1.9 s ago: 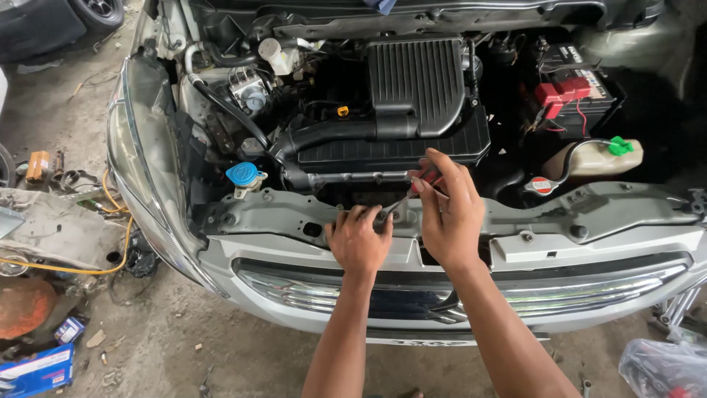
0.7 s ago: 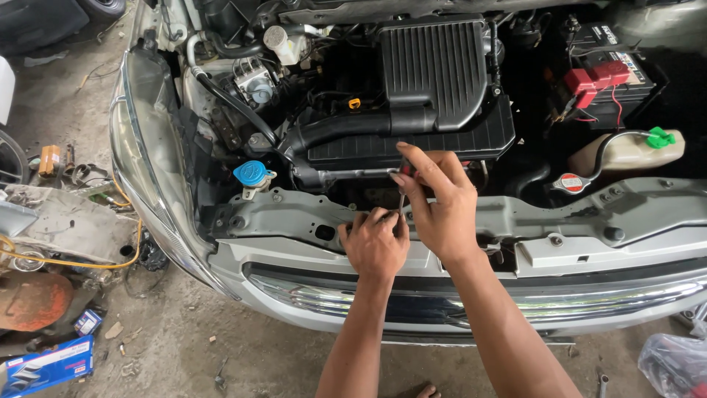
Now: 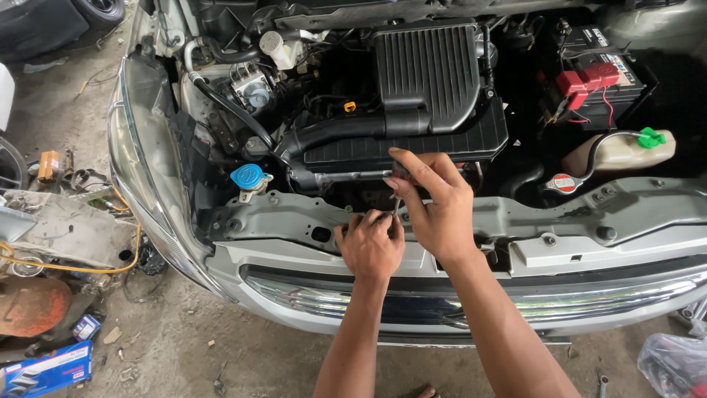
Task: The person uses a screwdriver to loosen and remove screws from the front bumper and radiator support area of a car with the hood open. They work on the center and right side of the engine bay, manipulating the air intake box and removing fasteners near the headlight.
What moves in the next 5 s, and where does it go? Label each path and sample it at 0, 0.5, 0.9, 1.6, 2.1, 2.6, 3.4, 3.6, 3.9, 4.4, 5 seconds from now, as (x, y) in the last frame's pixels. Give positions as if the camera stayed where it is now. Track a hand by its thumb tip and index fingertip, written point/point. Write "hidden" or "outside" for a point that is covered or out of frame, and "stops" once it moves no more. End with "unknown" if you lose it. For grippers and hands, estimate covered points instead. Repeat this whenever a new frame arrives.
red and black handled screwdriver: (399, 187) (401, 188) (400, 189) (404, 187) (406, 192) (404, 196) (406, 192) (404, 190) (431, 180) (433, 181) (424, 180)
left hand: (392, 219)/(392, 219) (392, 218)/(393, 215) (392, 218)/(393, 216) (393, 219)/(395, 219) (393, 220)/(394, 217) (393, 219)/(394, 216) (394, 219)/(396, 219) (393, 219)/(394, 218) (398, 224)/(391, 209) (400, 222)/(395, 214) (406, 213)/(403, 212)
right hand: (395, 176)/(395, 151) (407, 174)/(395, 152) (407, 176)/(390, 153) (412, 168)/(394, 150) (403, 177)/(400, 156) (404, 180)/(397, 163) (406, 177)/(400, 152) (400, 179)/(394, 155) (437, 164)/(438, 141) (435, 169)/(436, 143) (426, 172)/(432, 139)

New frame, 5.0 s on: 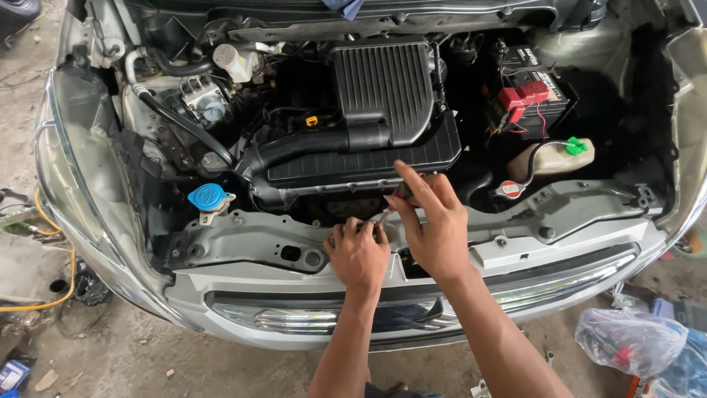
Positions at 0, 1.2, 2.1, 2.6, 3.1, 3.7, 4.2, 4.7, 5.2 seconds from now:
red and black handled screwdriver: (394, 203) (377, 213) (376, 208) (388, 201) (391, 205) (393, 207) (392, 208) (388, 207) (385, 207)
right hand: (396, 195)/(400, 165) (371, 192)/(362, 169) (371, 189)/(365, 168) (386, 181)/(384, 163) (396, 191)/(392, 163) (394, 195)/(394, 157) (391, 195)/(390, 163) (390, 194)/(387, 162) (381, 192)/(378, 169)

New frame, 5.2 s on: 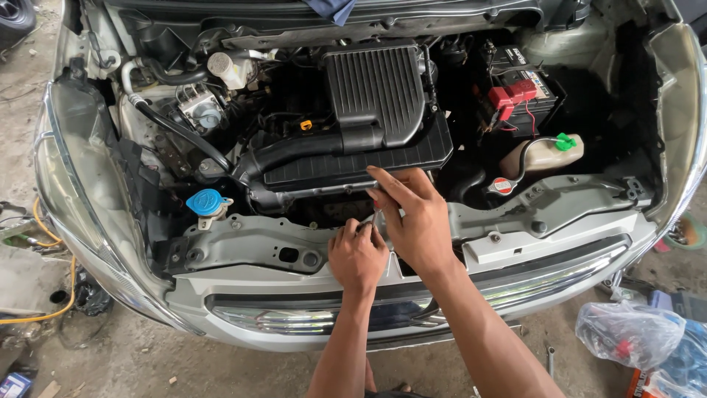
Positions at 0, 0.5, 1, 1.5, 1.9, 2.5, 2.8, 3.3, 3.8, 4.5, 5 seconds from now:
red and black handled screwdriver: (378, 205) (373, 204) (375, 205) (388, 200) (388, 206) (394, 203) (401, 206) (529, 188) (590, 207) (608, 207) (605, 215)
left hand: (370, 229)/(370, 237) (369, 229)/(370, 238) (370, 227)/(370, 236) (369, 228)/(372, 235) (369, 229)/(372, 229) (368, 229)/(371, 227) (372, 228)/(374, 224) (411, 231)/(413, 228) (515, 243)/(508, 232) (524, 233)/(518, 230) (526, 235)/(520, 230)
right hand: (374, 190)/(370, 168) (374, 189)/(364, 167) (381, 189)/(368, 170) (393, 183)/(392, 166) (387, 184)/(394, 169) (390, 180)/(404, 165) (401, 193)/(428, 159) (550, 171)/(572, 151) (595, 190)/(613, 165) (609, 197)/(621, 173) (607, 200)/(616, 173)

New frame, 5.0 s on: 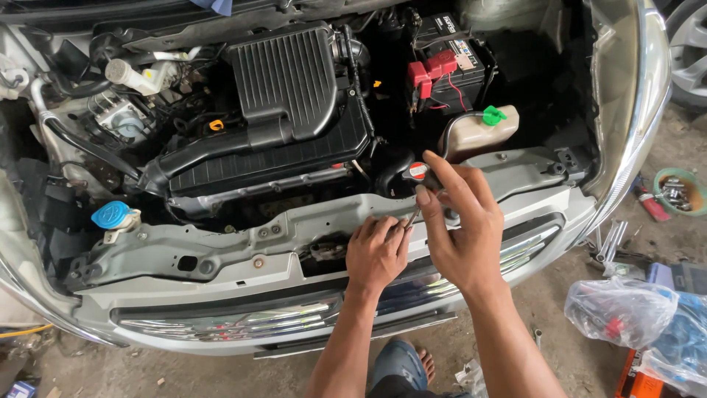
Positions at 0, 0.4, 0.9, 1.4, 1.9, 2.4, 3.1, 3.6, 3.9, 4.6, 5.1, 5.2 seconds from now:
red and black handled screwdriver: (421, 206) (419, 207) (425, 209) (420, 206) (424, 202) (426, 207) (422, 207) (424, 212) (423, 216) (428, 205) (576, 158) (580, 146)
left hand: (410, 226)/(407, 221) (408, 228)/(405, 224) (410, 229)/(404, 227) (407, 229)/(405, 227) (411, 229)/(406, 225) (407, 230)/(406, 226) (409, 231)/(406, 227) (409, 231)/(406, 227) (409, 231)/(407, 227) (407, 230)/(408, 222) (462, 220)/(457, 198) (485, 206)/(478, 185)
right hand: (424, 188)/(428, 156) (418, 184)/(416, 148) (437, 191)/(432, 154) (417, 187)/(420, 157) (426, 183)/(428, 148) (418, 194)/(422, 160) (419, 197)/(417, 163) (431, 195)/(423, 160) (428, 203)/(424, 169) (432, 201)/(425, 165) (606, 141)/(633, 112) (610, 130)/(635, 100)

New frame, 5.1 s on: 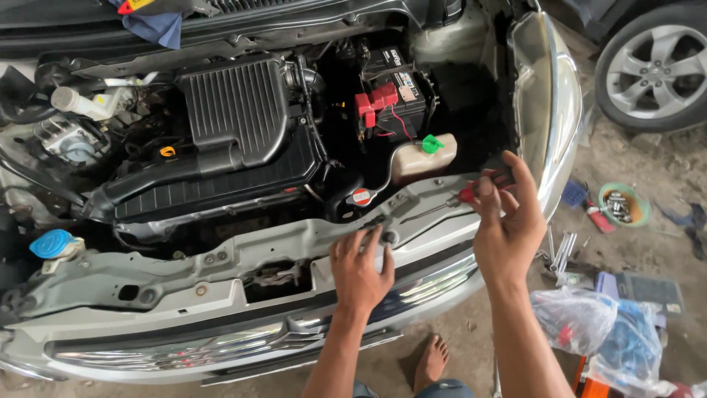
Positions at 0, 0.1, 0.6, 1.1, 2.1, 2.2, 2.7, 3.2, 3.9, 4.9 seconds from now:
red and black handled screwdriver: (466, 196) (472, 184) (455, 160) (445, 156) (407, 151) (406, 152) (401, 155) (406, 159) (401, 161) (415, 169)
left hand: (387, 247)/(381, 226) (409, 233)/(402, 214) (408, 198)/(404, 195) (403, 197)/(400, 198) (397, 204)/(396, 200) stops
right hand: (488, 182)/(507, 158) (493, 171)/(511, 146) (463, 155)/(464, 131) (447, 149)/(447, 125) (400, 146)/(400, 125) (398, 149)/(400, 128) (403, 147)/(401, 119) (402, 144)/(395, 124) (397, 147)/(393, 124) (415, 160)/(409, 135)

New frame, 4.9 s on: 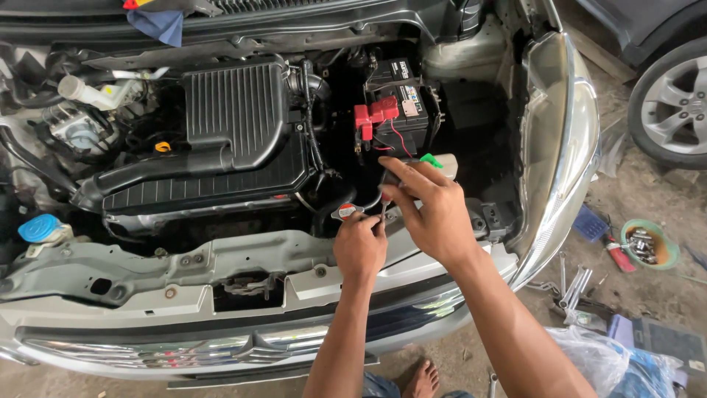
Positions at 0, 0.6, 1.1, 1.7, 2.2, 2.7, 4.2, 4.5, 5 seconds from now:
red and black handled screwdriver: (386, 196) (393, 189) (398, 191) (402, 192) (423, 185) (419, 178) (426, 188) stops
left hand: (382, 224)/(381, 219) (384, 224)/(383, 221) (383, 226)/(383, 220) (383, 226)/(383, 219) (399, 220)/(393, 217) (396, 219)/(391, 218) stops
right hand: (387, 185)/(381, 159) (395, 177)/(387, 153) (396, 180)/(393, 150) (404, 182)/(400, 152) (421, 176)/(422, 146) (419, 174)/(416, 140) (424, 179)/(425, 148) (424, 176)/(426, 146) (427, 179)/(425, 137)

